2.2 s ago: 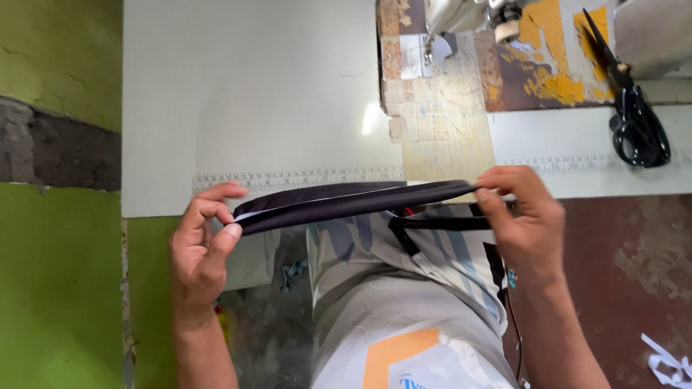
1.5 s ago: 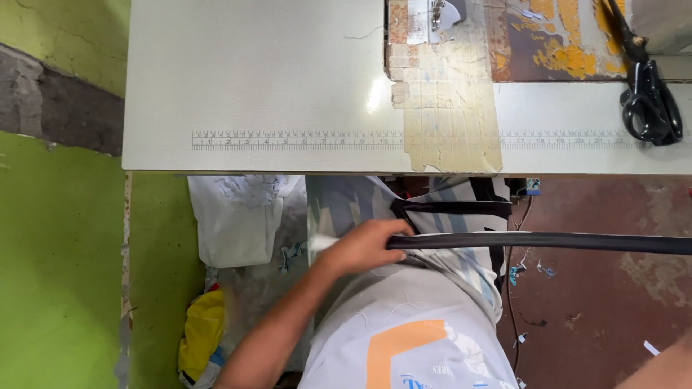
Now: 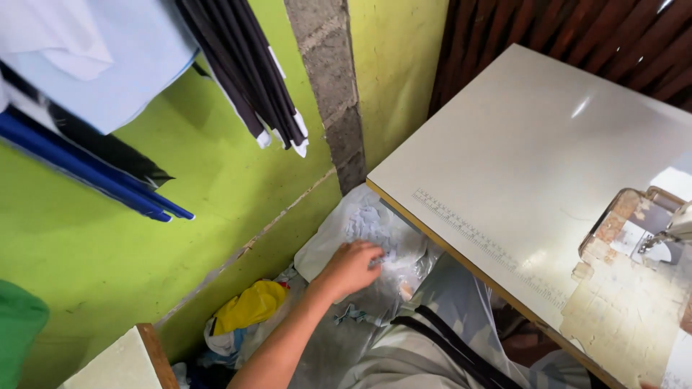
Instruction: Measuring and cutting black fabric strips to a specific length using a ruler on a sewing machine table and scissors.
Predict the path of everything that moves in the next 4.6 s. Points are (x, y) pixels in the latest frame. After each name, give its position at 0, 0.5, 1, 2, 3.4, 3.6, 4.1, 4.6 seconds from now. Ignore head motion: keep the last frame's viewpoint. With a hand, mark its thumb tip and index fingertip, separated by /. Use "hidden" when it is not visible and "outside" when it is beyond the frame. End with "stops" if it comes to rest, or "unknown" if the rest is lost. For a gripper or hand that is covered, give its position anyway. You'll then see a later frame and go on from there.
black fabric strip with white ends: hidden hidden hidden hidden (241, 114) (222, 80) (107, 51) (94, 61)
left hand: (379, 269)/(383, 261) (267, 180)/(271, 177) (344, 253)/(343, 238) (273, 152)/(241, 113) (294, 188)/(300, 166) (298, 176)/(301, 172) (181, 190)/(170, 145) (125, 202)/(103, 139)

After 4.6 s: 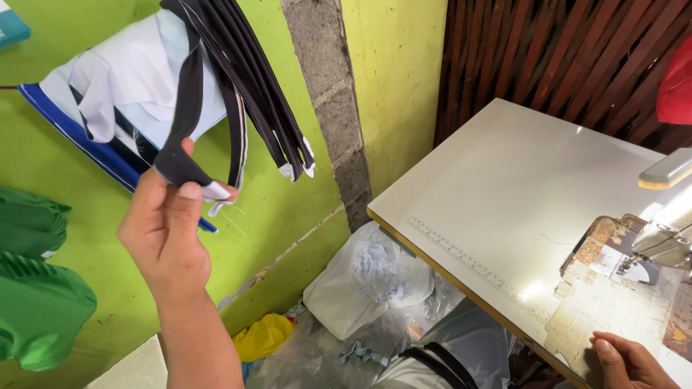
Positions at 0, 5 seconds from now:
black fabric strip with white ends: (188, 103) (519, 301)
black fabric strip with white ends: (237, 135) (529, 324)
left hand: (192, 186)/(184, 148) (534, 281)/(579, 257)
right hand: (599, 339)/(592, 336) outside

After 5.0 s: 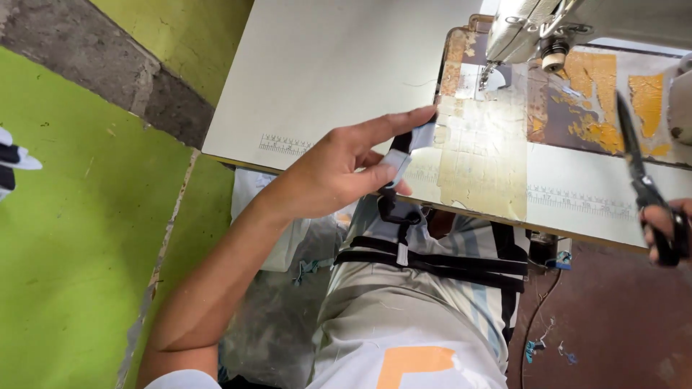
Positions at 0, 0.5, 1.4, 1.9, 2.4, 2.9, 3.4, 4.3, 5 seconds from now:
black fabric strip with white ends: (389, 200) (393, 207) (391, 217) (396, 183) (616, 176) (388, 175) (405, 280) (470, 288) (510, 251)
black fabric strip with white ends: (408, 221) (407, 231) (402, 236) (409, 221) (367, 171) (331, 128) (396, 276) (439, 281) (440, 269)
black tailor's scissors: (644, 186) (469, 283) (473, 274) (613, 192) (663, 186) (660, 153) stops
left hand: (396, 167)/(431, 112) (392, 211)/(431, 167) (400, 214)/(400, 222) (409, 171)/(416, 172) (473, 102)/(474, 77) (201, 37)/(212, 29) (275, 223)/(272, 225) (382, 237)/(386, 221) (332, 224)/(334, 230)
right hand: (645, 207)/(645, 220) (506, 314)/(462, 308) (520, 316)/(485, 310) (610, 234)/(609, 216) (632, 185)/(653, 145) (546, 278)/(532, 263) (535, 312)/(535, 312) (566, 327)/(563, 337) outside

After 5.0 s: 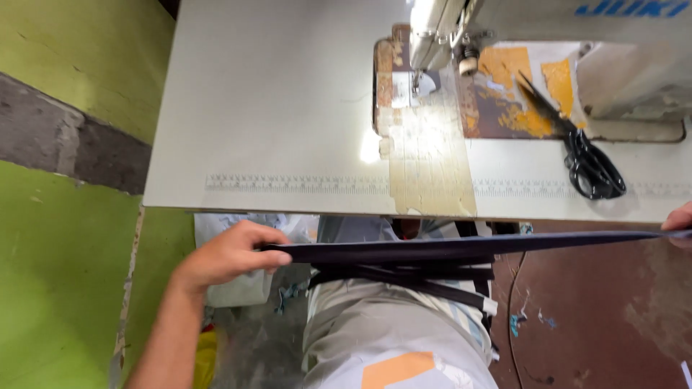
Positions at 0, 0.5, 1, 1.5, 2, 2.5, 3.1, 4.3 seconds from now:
black fabric strip with white ends: (465, 247) (384, 188) (232, 179) (335, 185) (331, 187) (370, 207) (343, 201) (313, 198)
left hand: (286, 259)/(290, 264) (153, 190)/(160, 184) unknown
right hand: (661, 241)/(644, 222) (632, 196)/(614, 196) (460, 185)/(458, 193) (443, 194)/(428, 201) (429, 204)/(429, 203) (492, 203)/(489, 193) (457, 207)/(459, 191) (402, 204)/(409, 186)

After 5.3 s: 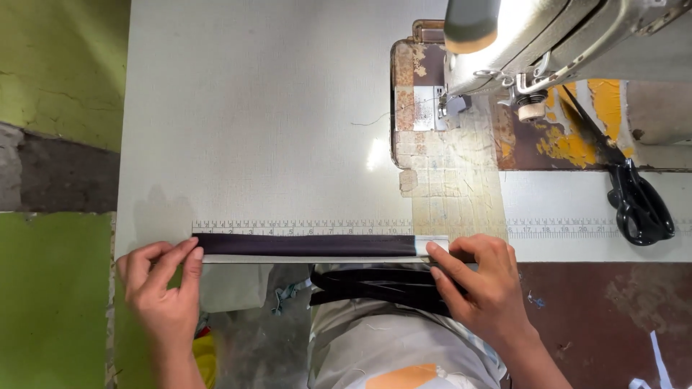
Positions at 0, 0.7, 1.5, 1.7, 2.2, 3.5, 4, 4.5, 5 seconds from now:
left hand: (200, 252)/(189, 241) (198, 251)/(191, 239) (196, 252)/(193, 238) (195, 252)/(192, 238) (195, 251)/(188, 239) (189, 241)/(160, 231) (188, 239)/(155, 232) (405, 260)/(409, 247) (414, 245)/(414, 250)
right hand: (437, 267)/(431, 249) (434, 270)/(430, 250) (432, 264)/(428, 244) (431, 266)/(428, 244) (430, 269)/(426, 248) (432, 263)/(427, 238) (429, 269)/(425, 246) (430, 267)/(427, 243) (585, 222)/(595, 200)

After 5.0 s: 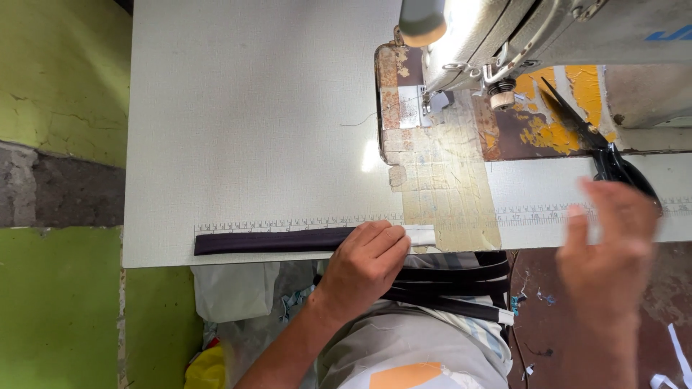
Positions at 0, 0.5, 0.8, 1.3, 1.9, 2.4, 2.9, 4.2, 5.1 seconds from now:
left hand: (405, 239)/(405, 244) (407, 237)/(402, 248) (409, 237)/(407, 243) (420, 235)/(419, 241) (420, 235)/(421, 245) (280, 226)/(281, 239) (210, 236)/(206, 246) (174, 248)/(170, 243) (197, 242)/(171, 240)
right hand: (572, 209)/(579, 187) (449, 267)/(438, 246) (440, 266)/(429, 244) (440, 265)/(433, 246) (448, 260)/(440, 237) (447, 264)/(430, 242) (447, 268)/(428, 246) (438, 267)/(424, 239) (431, 271)/(422, 243)

